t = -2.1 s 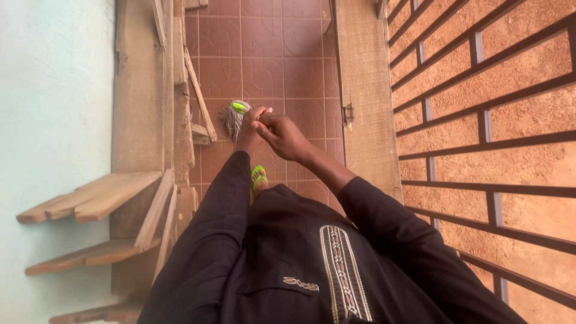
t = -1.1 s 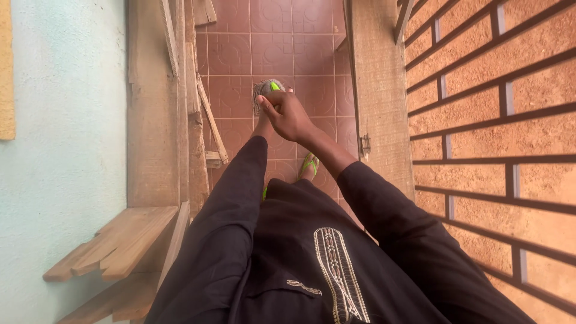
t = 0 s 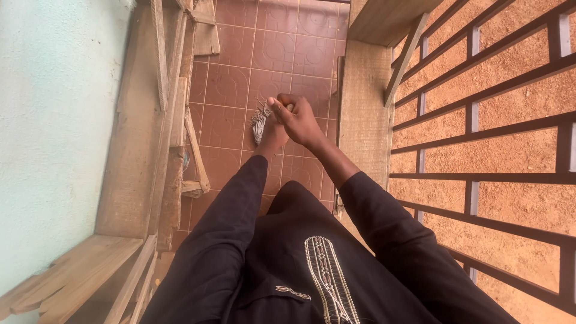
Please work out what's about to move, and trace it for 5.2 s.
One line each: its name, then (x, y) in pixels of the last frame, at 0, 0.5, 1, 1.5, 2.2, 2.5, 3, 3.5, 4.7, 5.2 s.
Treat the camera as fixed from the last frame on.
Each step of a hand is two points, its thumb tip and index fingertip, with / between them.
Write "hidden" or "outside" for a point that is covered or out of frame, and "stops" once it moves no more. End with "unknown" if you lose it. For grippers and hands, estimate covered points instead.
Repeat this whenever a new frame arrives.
grey string mop with green cap and wooden handle: (263, 117) (270, 100) (262, 103) (274, 53) (268, 18) (242, 26) outside outside outside outside
left hand: (293, 116)/(288, 114) (302, 107)/(297, 107) (302, 109)/(298, 105) (311, 75)/(308, 77) (305, 50)/(304, 52) (288, 43)/(286, 45) (298, 29)/(296, 30) (288, 7)/(282, 11) outside outside
right hand: (270, 99)/(284, 117) (280, 100)/(290, 112) (279, 84)/(285, 104) (288, 32)/(289, 56) (295, 21)/(293, 37) (281, 5)/(277, 23) outside/(284, 6) outside outside outside

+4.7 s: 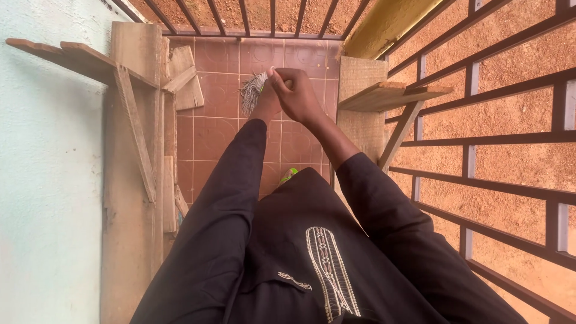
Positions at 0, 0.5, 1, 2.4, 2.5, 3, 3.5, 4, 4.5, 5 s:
grey string mop with green cap and wooden handle: (256, 87) (264, 85) (249, 88) (262, 4) outside outside (270, 6) outside outside outside
left hand: (294, 81)/(290, 81) (296, 82)/(291, 88) (296, 95)/(292, 101) (295, 41)/(291, 38) (297, 37)/(294, 38) (279, 13)/(275, 16) (312, 3)/(308, 2) (302, 4)/(300, 6) outside outside
right hand: (268, 70)/(281, 87) (268, 82)/(282, 96) (287, 83)/(288, 103) outside outside outside outside outside outside outside

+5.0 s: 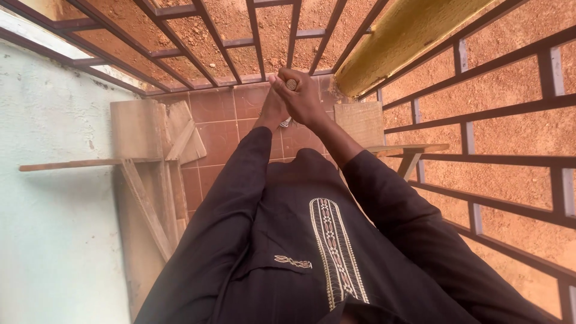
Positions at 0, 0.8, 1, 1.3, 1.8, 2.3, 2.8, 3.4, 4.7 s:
grey string mop with green cap and wooden handle: (291, 86) (259, 94) (278, 82) (255, 90) (259, 103) (256, 112) (226, 122) (287, 119) (345, 152)
left hand: (298, 91)/(291, 85) (301, 109)/(299, 105) (303, 113)/(300, 110) (281, 113)/(277, 113) (291, 126)/(287, 125) (288, 126)/(281, 128) (271, 127)/(268, 130) (304, 143)/(301, 138) (344, 164)/(342, 165)
right hand: (269, 75)/(285, 89) (261, 77)/(276, 95) (260, 81)/(277, 94) (250, 90)/(265, 102) (272, 98)/(277, 118) (279, 109)/(287, 123) (268, 106)/(272, 128) (291, 127)/(294, 140) (334, 179)/(344, 185)

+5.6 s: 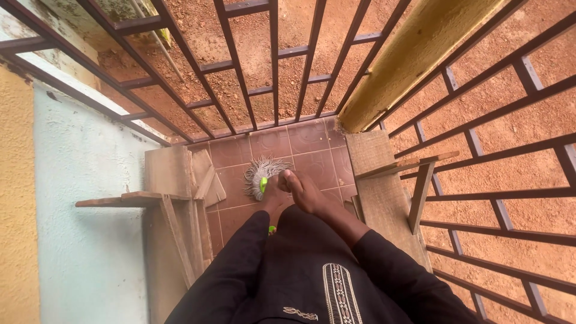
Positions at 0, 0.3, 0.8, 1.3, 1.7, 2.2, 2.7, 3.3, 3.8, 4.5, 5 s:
grey string mop with green cap and wooden handle: (263, 182) (289, 168) (262, 170) (257, 178) (294, 177) (311, 177) (276, 186) (330, 175) (268, 192) (300, 177) (275, 183)
left hand: (293, 180)/(287, 186) (306, 183)/(297, 187) (290, 184)/(286, 186) (285, 175)/(281, 174) (317, 182)/(315, 180) (311, 192)/(306, 187) (299, 179)/(294, 179) (308, 186)/(305, 183) (284, 197)/(283, 194) (318, 189)/(315, 184) (288, 183)/(285, 180)
right hand: (287, 171)/(288, 187) (278, 182)/(282, 192) (282, 182)/(286, 191) (288, 150)/(289, 172) (316, 168)/(320, 187) (310, 193)/(319, 203) (291, 169)/(302, 183) (302, 186)/(312, 194) (276, 199)/(289, 211) (312, 182)/(321, 195) (282, 177)/(291, 191)

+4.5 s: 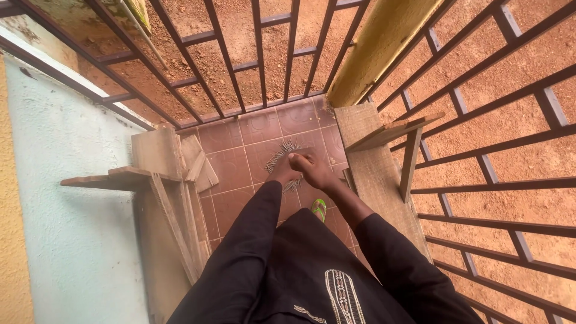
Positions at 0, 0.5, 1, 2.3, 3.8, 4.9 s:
grey string mop with green cap and wooden handle: (282, 155) (257, 161) (308, 153) (272, 163) (278, 159) (311, 179)
left hand: (302, 168)/(300, 163) (271, 162)/(268, 160) (311, 164)/(310, 164) (303, 159)/(300, 157) (300, 172)/(298, 170) (323, 180)/(321, 180)
right hand: (291, 155)/(301, 168) (260, 152)/(270, 166) (282, 159)/(294, 170) (293, 142)/(300, 157) (279, 167)/(288, 174) (318, 192)/(326, 197)

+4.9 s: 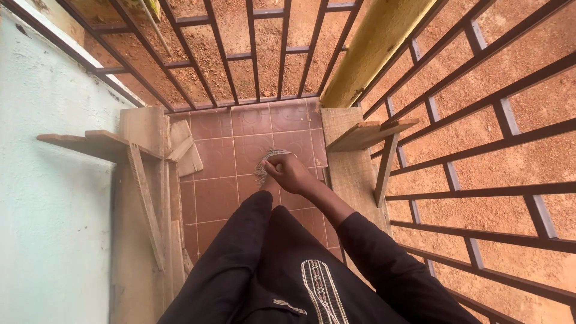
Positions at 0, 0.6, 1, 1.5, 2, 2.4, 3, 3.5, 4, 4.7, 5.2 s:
grey string mop with green cap and wooden handle: (269, 159) (246, 182) (243, 186) (276, 172) (213, 194) (198, 195) (230, 173) (199, 202) (243, 194) (227, 201) (230, 198)
left hand: (287, 166)/(286, 166) (271, 182)/(267, 182) (275, 183)/(270, 185) (293, 187)/(291, 185) (246, 192)/(241, 191) (246, 183)/(244, 184) (262, 184)/(258, 184) (239, 187)/(236, 188) (278, 193)/(273, 190) (257, 187)/(254, 189) (270, 180)/(266, 180)
right hand: (262, 164)/(272, 171) (257, 186)/(269, 193) (256, 187)/(267, 193) (270, 185)/(282, 192) (219, 190)/(232, 198) (218, 174)/(226, 187) (231, 176)/(238, 185) (213, 182)/(226, 195) (246, 194)/(258, 200) (236, 187)/(249, 199) (244, 180)/(254, 188)

